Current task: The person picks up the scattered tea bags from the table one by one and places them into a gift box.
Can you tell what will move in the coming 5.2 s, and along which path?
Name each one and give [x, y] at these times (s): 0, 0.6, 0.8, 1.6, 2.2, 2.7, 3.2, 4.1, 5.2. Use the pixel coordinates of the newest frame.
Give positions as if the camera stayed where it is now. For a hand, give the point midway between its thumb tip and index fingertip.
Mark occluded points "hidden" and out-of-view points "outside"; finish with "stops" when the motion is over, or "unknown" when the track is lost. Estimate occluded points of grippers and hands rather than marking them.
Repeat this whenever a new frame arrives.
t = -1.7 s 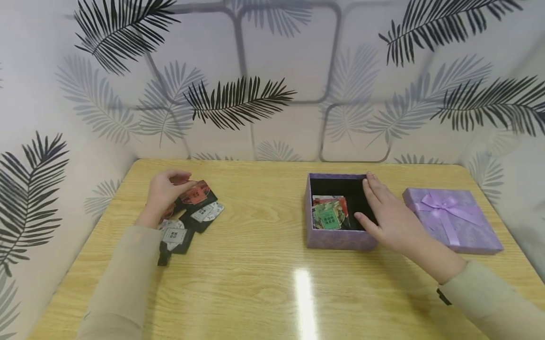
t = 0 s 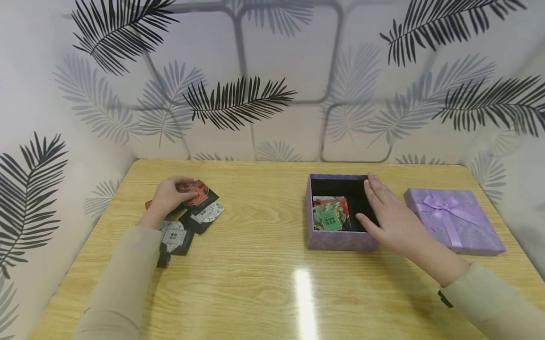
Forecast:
red and black tea bag: [200, 195] [199, 194] [201, 193] [235, 187] [285, 175] [322, 176] [338, 203] [333, 216] [332, 218]
left hand: [203, 185] [200, 180] [201, 180] [234, 173] [280, 159] [315, 162] [332, 186] [334, 199] [294, 180]

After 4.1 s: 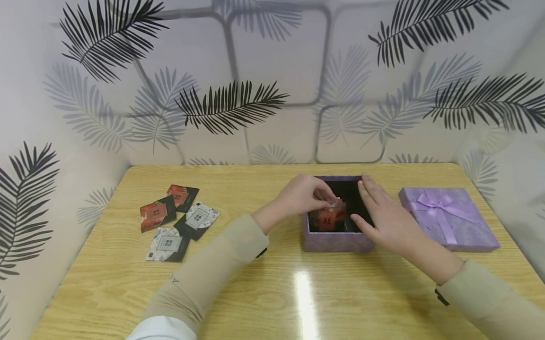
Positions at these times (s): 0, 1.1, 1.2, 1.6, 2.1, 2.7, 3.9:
left hand: [329, 200] [288, 182] [278, 181] [241, 178] [206, 177] [179, 186] [168, 201]

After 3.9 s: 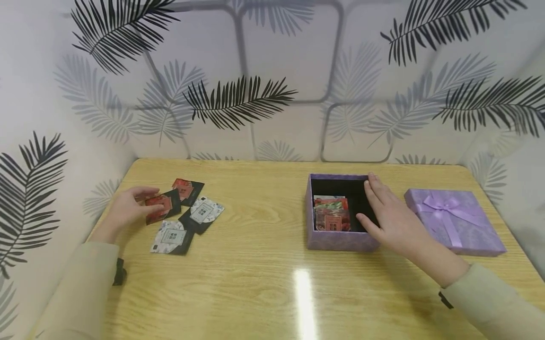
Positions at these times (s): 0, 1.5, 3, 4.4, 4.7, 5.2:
red and black tea bag: [163, 206] [159, 206] [220, 178] [332, 185] [335, 199] [333, 212]
left hand: [173, 196] [166, 194] [218, 160] [338, 165] [343, 179] [343, 195]

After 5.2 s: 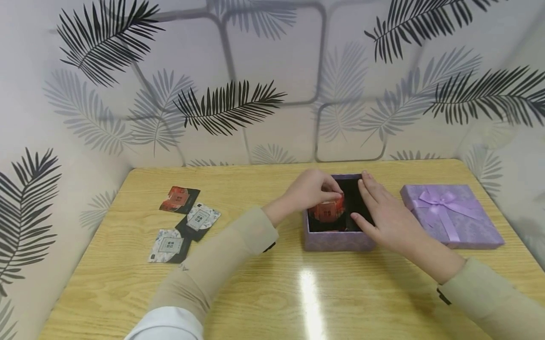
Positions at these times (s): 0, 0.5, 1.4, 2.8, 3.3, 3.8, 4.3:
left hand: [337, 195] [337, 198] [327, 187] [236, 178] [215, 182] [204, 190] [204, 197]

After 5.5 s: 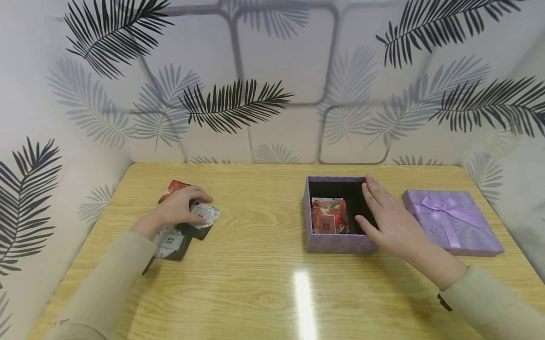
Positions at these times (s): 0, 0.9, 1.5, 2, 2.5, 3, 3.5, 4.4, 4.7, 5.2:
white and black tea bag: [202, 219] [201, 214] [199, 211] [201, 203] [225, 195] [253, 187] [286, 177] [332, 191] [332, 205] [331, 215]
left hand: [217, 208] [216, 204] [211, 195] [211, 188] [229, 178] [252, 168] [282, 159] [328, 174] [330, 188] [331, 199]

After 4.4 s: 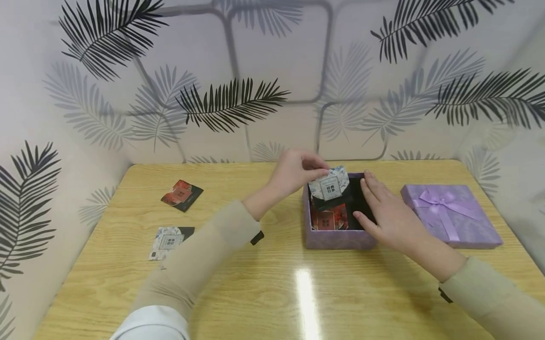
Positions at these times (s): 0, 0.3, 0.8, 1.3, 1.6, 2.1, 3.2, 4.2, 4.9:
white and black tea bag: [330, 188] [331, 202] [330, 212] [328, 216] stops
left hand: [326, 171] [328, 185] [329, 195] [328, 194] [328, 192] [312, 189] [220, 162] [183, 176] [185, 184]

